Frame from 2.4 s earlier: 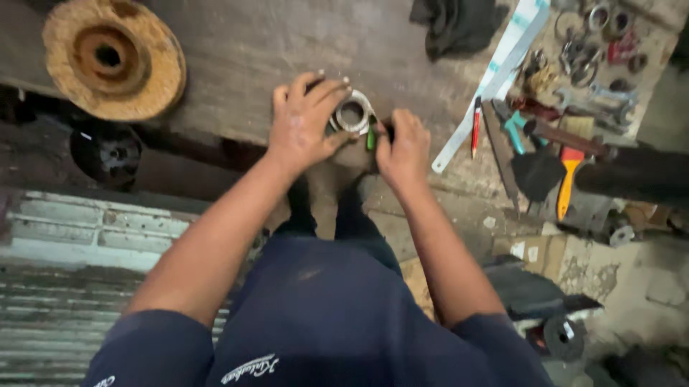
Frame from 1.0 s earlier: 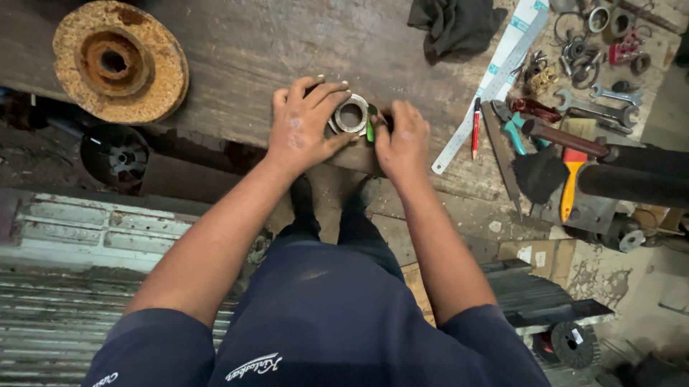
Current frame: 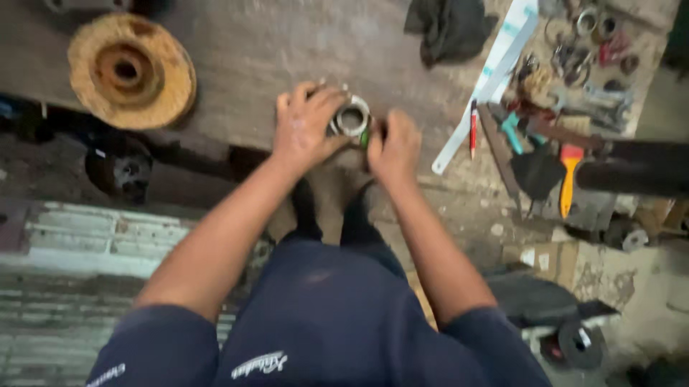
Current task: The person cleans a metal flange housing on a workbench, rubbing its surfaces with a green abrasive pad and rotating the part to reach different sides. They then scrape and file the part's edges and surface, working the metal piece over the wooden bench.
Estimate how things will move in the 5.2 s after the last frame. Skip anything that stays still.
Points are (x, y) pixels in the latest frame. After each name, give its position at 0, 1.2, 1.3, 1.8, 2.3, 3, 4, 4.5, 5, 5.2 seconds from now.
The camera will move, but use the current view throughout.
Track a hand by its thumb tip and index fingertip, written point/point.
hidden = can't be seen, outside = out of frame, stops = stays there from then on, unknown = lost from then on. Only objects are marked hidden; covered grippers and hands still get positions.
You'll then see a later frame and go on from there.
small metal flange housing: (350, 118) (361, 109) (365, 117) (341, 123) (343, 132) (357, 138) stops
green abrasive pad: (366, 134) (394, 186) (394, 186) (394, 179) (366, 132) (374, 130) (373, 133) (372, 132) (374, 107) (399, 136)
left hand: (351, 145)/(346, 97) (355, 141)/(362, 92) (362, 151)/(369, 113) (349, 138)/(341, 113) (353, 152)/(342, 124) (365, 147)/(352, 89) (364, 161)/(353, 102) (360, 163)/(352, 101) (361, 157)/(353, 95) (366, 160)/(353, 95)
right hand: (370, 123)/(382, 122) (395, 186)/(406, 186) (395, 186)/(405, 185) (396, 177)/(404, 175) (365, 132)/(375, 130) (365, 132)/(374, 120) (363, 132)/(373, 108) (362, 128)/(373, 105) (364, 107)/(376, 100) (396, 134)/(396, 129)

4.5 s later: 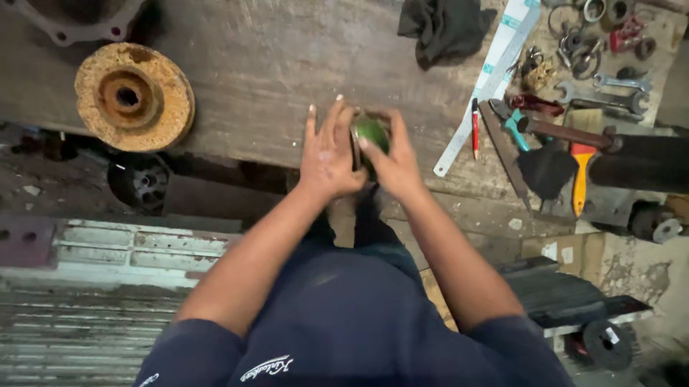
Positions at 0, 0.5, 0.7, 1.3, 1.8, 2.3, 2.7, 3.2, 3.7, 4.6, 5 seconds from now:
small metal flange housing: (355, 145) (355, 142) (356, 143) (355, 145) (353, 144) (357, 143) (352, 143) (356, 140) (353, 135) stops
green abrasive pad: (371, 138) (372, 113) (399, 140) (369, 126) (368, 141) (372, 135) (367, 134) (397, 145) (365, 132) (365, 115) (371, 113)
left hand: (362, 168)/(350, 108) (363, 163)/(350, 102) (367, 166)/(350, 102) (363, 164)/(350, 104) (361, 165)/(348, 106) (359, 165)/(348, 107) (358, 170)/(348, 109) (367, 162)/(350, 99) (359, 141)/(350, 100) (358, 129)/(348, 90) (355, 131)/(345, 87)
right hand: (361, 135)/(371, 111) (362, 113)/(374, 105) (395, 139)/(396, 133) (364, 135)/(370, 130) (363, 134)/(365, 128) (362, 130)/(365, 124) (362, 129)/(361, 124) (394, 147)/(396, 136) (359, 141)/(364, 128) (363, 117)/(368, 121) (361, 120)/(368, 104)

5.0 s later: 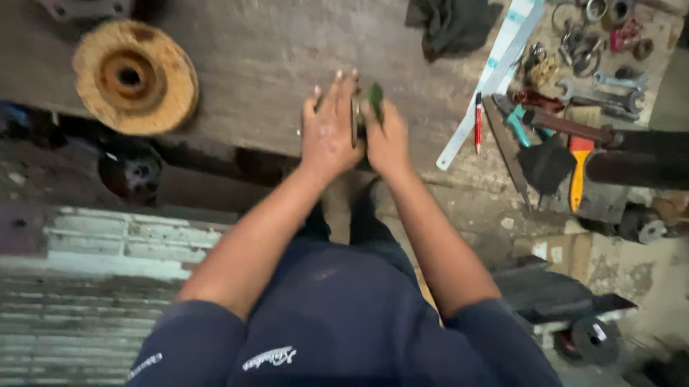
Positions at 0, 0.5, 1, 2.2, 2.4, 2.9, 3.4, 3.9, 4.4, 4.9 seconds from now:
small metal flange housing: (356, 120) (360, 120) (358, 125) (356, 125) (357, 121) (358, 119) (359, 118) (365, 125) (368, 129) (366, 122)
green abrasive pad: (376, 102) (402, 130) (375, 119) (372, 111) (373, 93) (378, 117) (376, 113) (377, 110) (388, 120) (385, 100)
left hand: (358, 121)/(350, 75) (371, 133)/(355, 81) (365, 140)/(357, 82) (361, 146)/(357, 91) (366, 135)/(356, 82) (374, 136)/(361, 83) (372, 138)/(362, 84) (368, 135)/(363, 90) (369, 137)/(365, 96) (370, 132)/(364, 83)
right hand: (366, 109)/(373, 93) (386, 129)/(383, 127) (367, 118)/(378, 111) (364, 115)/(365, 103) (367, 105)/(368, 106) (365, 122)/(375, 112) (369, 121)/(378, 113) (372, 118)/(371, 111) (370, 115)/(372, 101) (372, 104)/(368, 107)

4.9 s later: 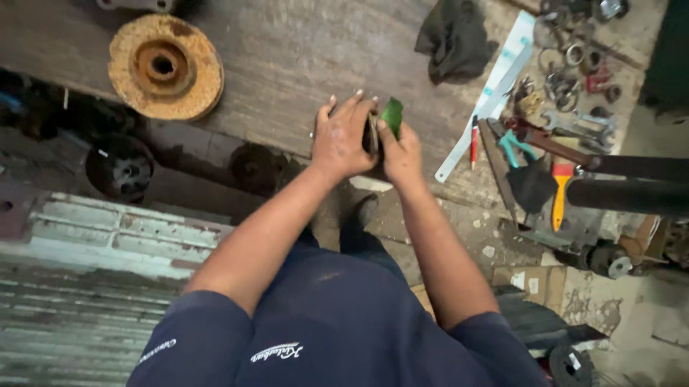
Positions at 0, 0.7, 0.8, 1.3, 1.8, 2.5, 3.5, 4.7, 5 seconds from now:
small metal flange housing: (371, 134) (371, 139) (370, 144) (370, 143) (372, 139) (365, 138) (364, 126) stops
green abrasive pad: (392, 115) (391, 112) (392, 126) (387, 112) (390, 104) (385, 114) (386, 129) (373, 104) (373, 109)
left hand: (374, 145)/(373, 99) (367, 161)/(362, 110) (369, 164)/(362, 111) (366, 165)/(363, 114) (373, 160)/(366, 110) (369, 154)/(370, 96) (373, 141)/(362, 86) (373, 138)/(363, 89) (376, 131)/(364, 82)
right hand: (380, 117)/(375, 120) (380, 115)/(379, 130) (380, 121)/(373, 130) (376, 117)/(369, 129) (376, 105)/(369, 124) (367, 110)/(365, 124) (385, 127)/(386, 119) (379, 118)/(388, 109) (375, 109)/(384, 105)

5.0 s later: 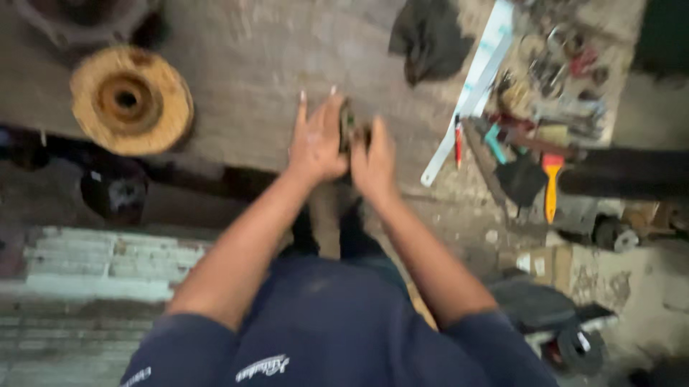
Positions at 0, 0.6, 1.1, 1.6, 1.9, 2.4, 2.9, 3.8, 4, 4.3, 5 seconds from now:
green abrasive pad: (351, 116) (427, 131) stops
flat metal file: (480, 163) (480, 163) (480, 163) (470, 148) (483, 168) (385, 170) (354, 134) (390, 126) (393, 132) (379, 133) (366, 149)
left hand: (357, 137)/(340, 89) (360, 145)/(346, 86) (356, 154)/(353, 88) (365, 154)/(342, 86) (362, 153)/(337, 87) (365, 142)/(341, 78) (349, 139)/(348, 94) (354, 142)/(362, 106) (353, 143)/(363, 104) (351, 140)/(361, 108) (355, 136)/(361, 96)
right hand: (353, 117)/(362, 111) (423, 135)/(443, 112) (351, 130)/(357, 114) (473, 179)/(487, 161) (479, 195)/(490, 178) (375, 170)/(377, 135) (354, 152)/(345, 118) (377, 117)/(389, 115) (373, 118)/(387, 123) (368, 124)/(381, 130) (349, 142)/(363, 144)

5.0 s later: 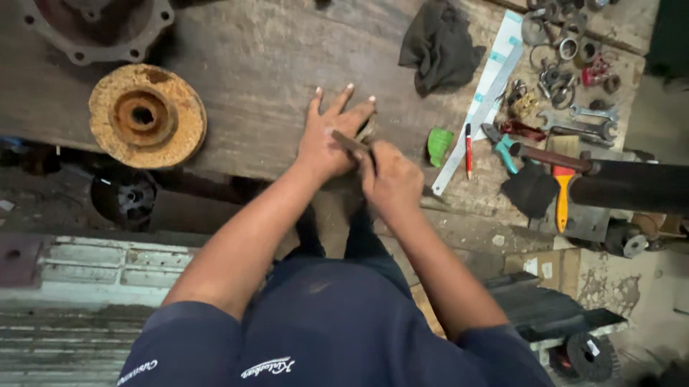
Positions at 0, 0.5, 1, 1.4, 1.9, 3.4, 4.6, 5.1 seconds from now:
small metal flange housing: (363, 135) (363, 134) (358, 137) (359, 137) (357, 138) (358, 129) (350, 144) (352, 136)
flat metal file: (377, 160) (382, 161) (399, 156) (401, 151) (401, 156) (386, 166) (382, 143) (403, 146)
left hand: (365, 146)/(371, 106) (365, 149)/(371, 106) (362, 146)/(371, 110) (362, 148)/(370, 109) (361, 148)/(370, 107) (359, 148)/(368, 114) (356, 168)/(355, 110) (355, 156)/(362, 102)
right hand: (360, 153)/(373, 154) (364, 154)/(378, 157) (377, 140)/(391, 147) (378, 144)/(392, 149) (378, 143)/(394, 150) (359, 159)/(372, 163) (347, 150)/(366, 120) (386, 142)/(394, 127)

